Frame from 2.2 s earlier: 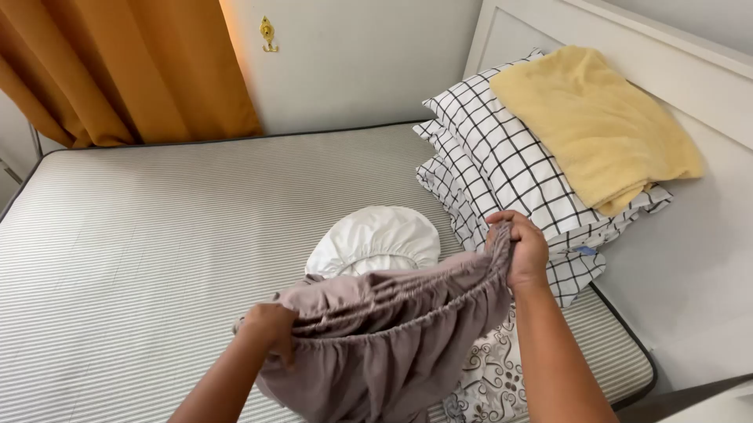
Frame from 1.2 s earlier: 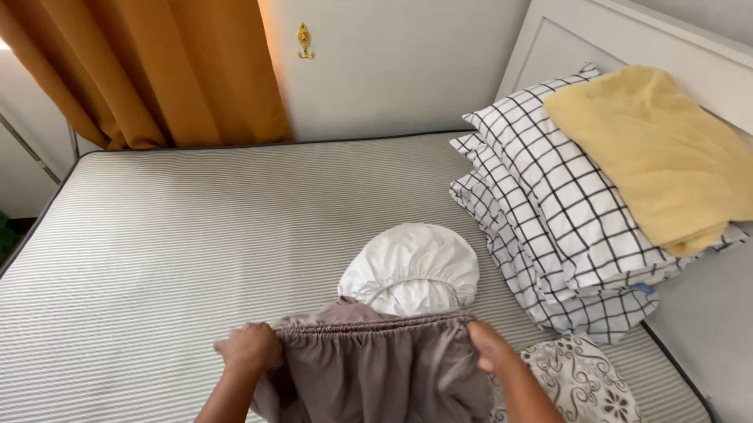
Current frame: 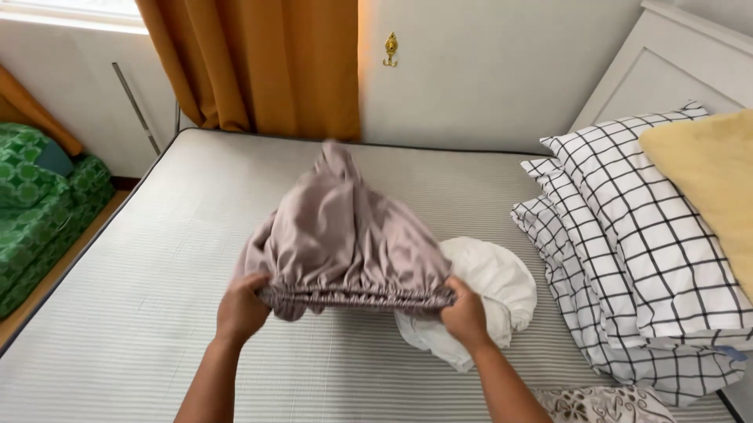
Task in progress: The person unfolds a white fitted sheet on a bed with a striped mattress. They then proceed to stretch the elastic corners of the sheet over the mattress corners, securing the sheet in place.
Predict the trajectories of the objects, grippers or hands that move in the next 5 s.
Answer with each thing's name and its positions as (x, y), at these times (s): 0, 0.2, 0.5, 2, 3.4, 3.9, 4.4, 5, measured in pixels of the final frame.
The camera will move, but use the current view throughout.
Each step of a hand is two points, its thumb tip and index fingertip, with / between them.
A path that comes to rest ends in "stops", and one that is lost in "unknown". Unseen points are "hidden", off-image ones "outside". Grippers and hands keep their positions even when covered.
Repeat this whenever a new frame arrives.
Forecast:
mauve fitted sheet: (344, 241) (341, 306) (346, 333) (333, 260) (364, 290) (365, 229) (390, 288) (493, 327)
left hand: (270, 294)/(272, 277) (258, 359)/(264, 351) (262, 412)/(268, 393) (281, 244)/(275, 241) (332, 324)/(331, 324) (364, 281)/(381, 274) (348, 300)/(330, 281) (429, 324)/(436, 309)
right hand: (448, 304)/(441, 283) (442, 353)/(430, 338) (448, 389)/(434, 379) (415, 244)/(430, 232) (395, 354)/(408, 323) unknown

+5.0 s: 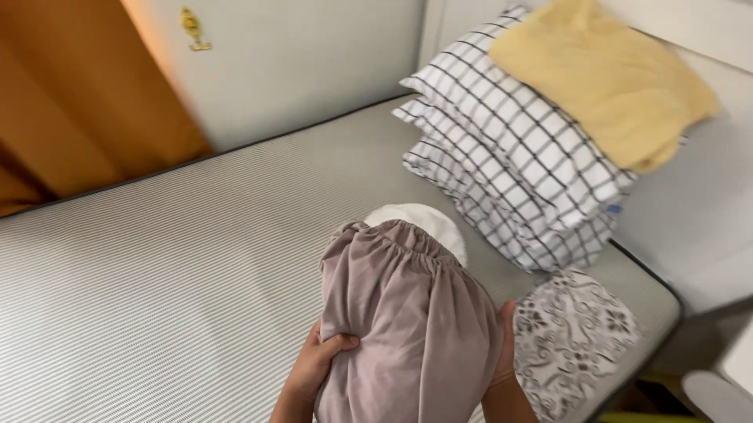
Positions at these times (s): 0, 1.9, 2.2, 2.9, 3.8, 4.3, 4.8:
mauve fitted sheet: (406, 329) (639, 312) (619, 324) (629, 328) stops
white fitted sheet: (421, 226) (421, 226) (421, 226) (420, 283) (408, 363) (404, 401) (406, 416)
left hand: (351, 339)/(352, 314) (538, 328)/(506, 323) (523, 334)/(491, 325) (397, 337)/(358, 304) (354, 375)/(352, 363) (350, 371)/(349, 357) (352, 355)/(353, 345)

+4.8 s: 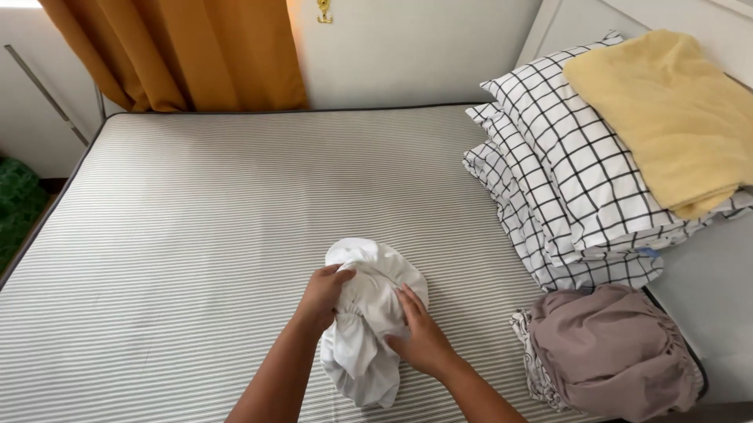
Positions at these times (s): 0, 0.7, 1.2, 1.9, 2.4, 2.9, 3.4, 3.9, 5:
white fitted sheet: (371, 315) (321, 291) (368, 246) (350, 324) (346, 319) (405, 261) (392, 291) (372, 295) (345, 257)
left hand: (352, 272)/(356, 269) (228, 244)/(221, 222) (152, 253)/(122, 237) (332, 291)/(329, 286) (318, 287)/(317, 290) (216, 253)/(193, 227) (375, 302)/(321, 238) (364, 246)/(350, 222) (293, 254)/(289, 240)
right hand: (385, 341)/(399, 288) (420, 239)/(409, 231) (536, 207)/(536, 204) (371, 291)/(374, 268) (404, 290)/(403, 287) (653, 162)/(623, 143) (577, 171)/(540, 155) (428, 214)/(411, 205) (493, 149)/(476, 136)

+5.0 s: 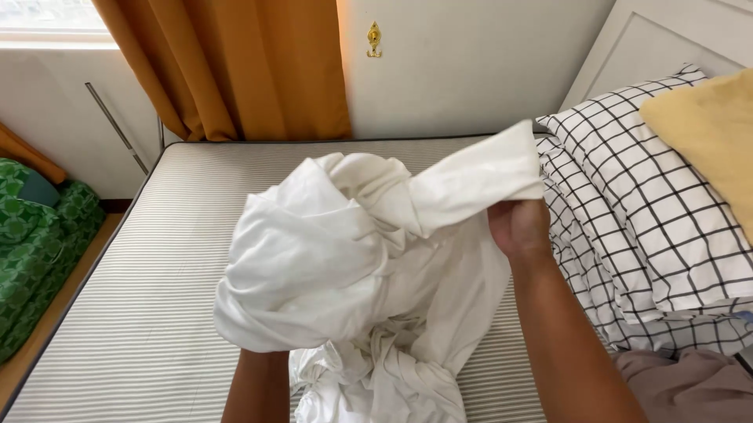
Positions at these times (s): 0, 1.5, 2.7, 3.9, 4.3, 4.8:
white fitted sheet: (371, 276) (404, 333) (401, 324) (379, 323) (379, 325) (383, 330)
left hand: (320, 270)/(316, 257) (413, 333)/(415, 297) (354, 265)/(347, 268) (279, 242)/(282, 241) (291, 248)/(291, 248) (338, 285)/(331, 265)
right hand: (518, 172)/(500, 159) (452, 320)/(444, 316) (543, 258)/(525, 280) (507, 279)/(505, 275) (498, 268)/(479, 269) (501, 258)/(475, 261)

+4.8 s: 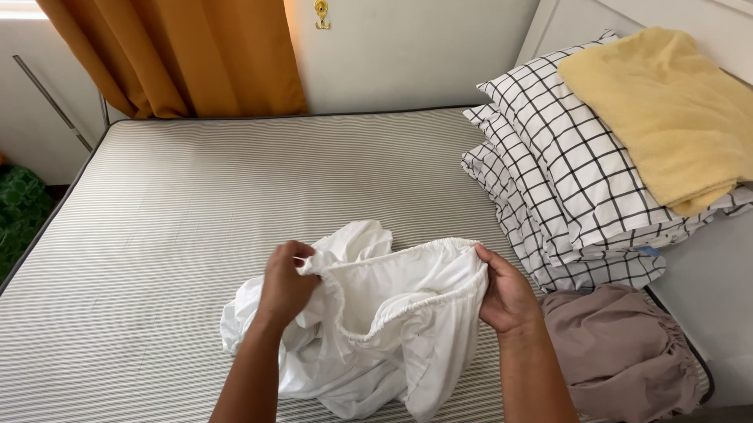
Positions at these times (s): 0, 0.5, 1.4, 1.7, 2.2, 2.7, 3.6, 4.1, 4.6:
white fitted sheet: (365, 320) (349, 318) (344, 307) (341, 307) (351, 303) (346, 300) (390, 292) (367, 302) (362, 310)
left hand: (319, 276)/(312, 256) (406, 287)/(406, 294) (443, 337)/(451, 323) (404, 286)/(395, 265) (404, 322)/(408, 306) (382, 264)/(391, 246) (314, 271)/(302, 229) (407, 330)/(396, 295) (366, 254)/(384, 258)
right hand: (481, 244)/(456, 248) (484, 228)/(464, 232) (520, 210)/(450, 204) (531, 216)/(443, 208) (571, 231)/(473, 204) (453, 261)/(453, 232) (573, 252)/(540, 232) (494, 251)/(460, 247) (486, 238)/(473, 241)

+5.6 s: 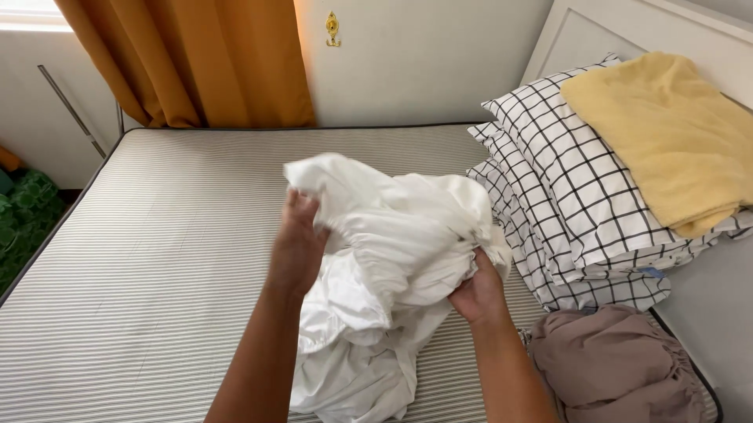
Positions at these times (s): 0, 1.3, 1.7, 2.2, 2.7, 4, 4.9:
white fitted sheet: (379, 276) (378, 322) (395, 309) (377, 320) (361, 320) (419, 318) (373, 312)
left hand: (304, 206)/(316, 187) (388, 323)/(354, 260) (360, 330)/(339, 305) (327, 254)/(346, 249) (265, 223)/(290, 217) (340, 242)/(353, 237) (269, 281)/(267, 278)
right hand: (474, 242)/(447, 231) (468, 255)/(439, 248) (549, 267)/(507, 239) (463, 278)/(463, 271) (448, 299)/(439, 301) (522, 280)/(530, 263) (561, 245)/(557, 237)

